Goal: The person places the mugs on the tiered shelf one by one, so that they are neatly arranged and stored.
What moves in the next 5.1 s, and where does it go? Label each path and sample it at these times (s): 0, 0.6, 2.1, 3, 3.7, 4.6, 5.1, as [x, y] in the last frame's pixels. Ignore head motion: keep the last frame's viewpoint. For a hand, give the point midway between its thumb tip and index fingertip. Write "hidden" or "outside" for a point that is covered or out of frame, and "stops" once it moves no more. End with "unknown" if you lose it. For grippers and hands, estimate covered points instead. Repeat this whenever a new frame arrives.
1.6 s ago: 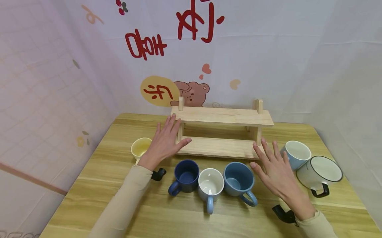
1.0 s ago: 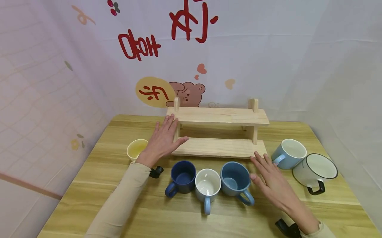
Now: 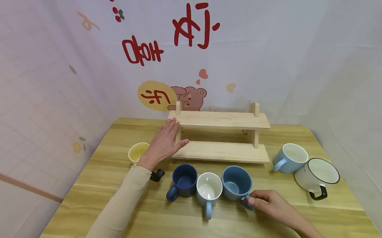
large steel-blue mug: [237, 183] [237, 182] [258, 119] [252, 113] [249, 109] stops
right hand: [249, 203] [252, 198] [266, 137] [255, 122] [250, 116] [252, 136] [243, 161]

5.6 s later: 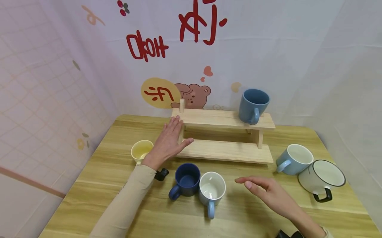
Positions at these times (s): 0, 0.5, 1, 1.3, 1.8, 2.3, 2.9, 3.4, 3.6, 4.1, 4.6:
light blue mug with white interior: [212, 189] [212, 189] [212, 189] [212, 189] [212, 189] [214, 187] [218, 182] [225, 163] [227, 155] [228, 138] [228, 123]
right hand: [242, 184] [234, 201] [226, 209] [220, 214] [212, 217] [219, 213] [233, 199] [239, 180] [241, 173] [239, 156] [235, 139]

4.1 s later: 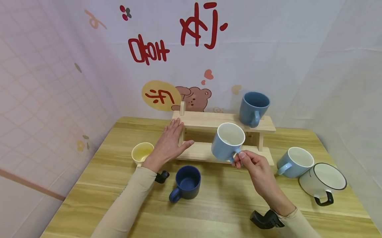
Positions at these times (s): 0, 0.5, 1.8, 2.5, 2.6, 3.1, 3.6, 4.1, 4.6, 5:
light blue mug with white interior: [228, 141] [228, 126] [227, 107] stops
right hand: [238, 159] [235, 142] [227, 116] [225, 115] [225, 115] [223, 117] [228, 123] [231, 139] [235, 163] [241, 168]

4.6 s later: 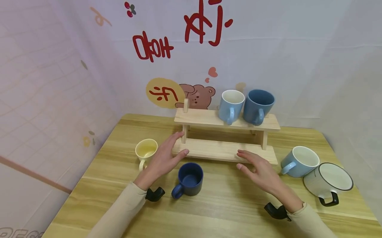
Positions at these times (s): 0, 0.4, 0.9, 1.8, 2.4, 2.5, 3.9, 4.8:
navy blue mug: [190, 179] [190, 179] [190, 179] [190, 179] [190, 175] [189, 168] [201, 116] [205, 104]
left hand: [186, 142] [179, 158] [172, 172] [181, 194] [176, 185] [176, 180] [198, 131] [207, 114]
right hand: [238, 161] [244, 167] stops

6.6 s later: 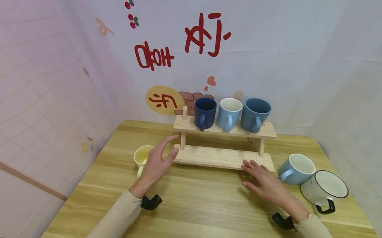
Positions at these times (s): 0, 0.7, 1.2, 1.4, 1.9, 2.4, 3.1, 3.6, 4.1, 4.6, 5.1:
pale yellow mug: [143, 158] [143, 158] [143, 158] [143, 158] [143, 158] [147, 160] [148, 158] [158, 153] [172, 149] [183, 147] [191, 144]
left hand: [178, 143] [148, 155] [126, 161] [123, 164] [132, 171] [142, 171] [141, 171] [151, 168] [165, 164] [178, 160] [187, 157]

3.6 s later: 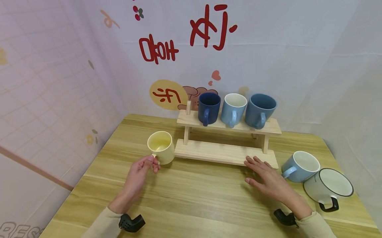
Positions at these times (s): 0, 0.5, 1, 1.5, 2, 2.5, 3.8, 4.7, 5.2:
pale yellow mug: [161, 147] [175, 144] [187, 141] [194, 139] stops
left hand: [154, 162] [169, 159] [181, 154] [191, 152] [194, 151] [195, 151] [181, 149] [181, 149] unknown

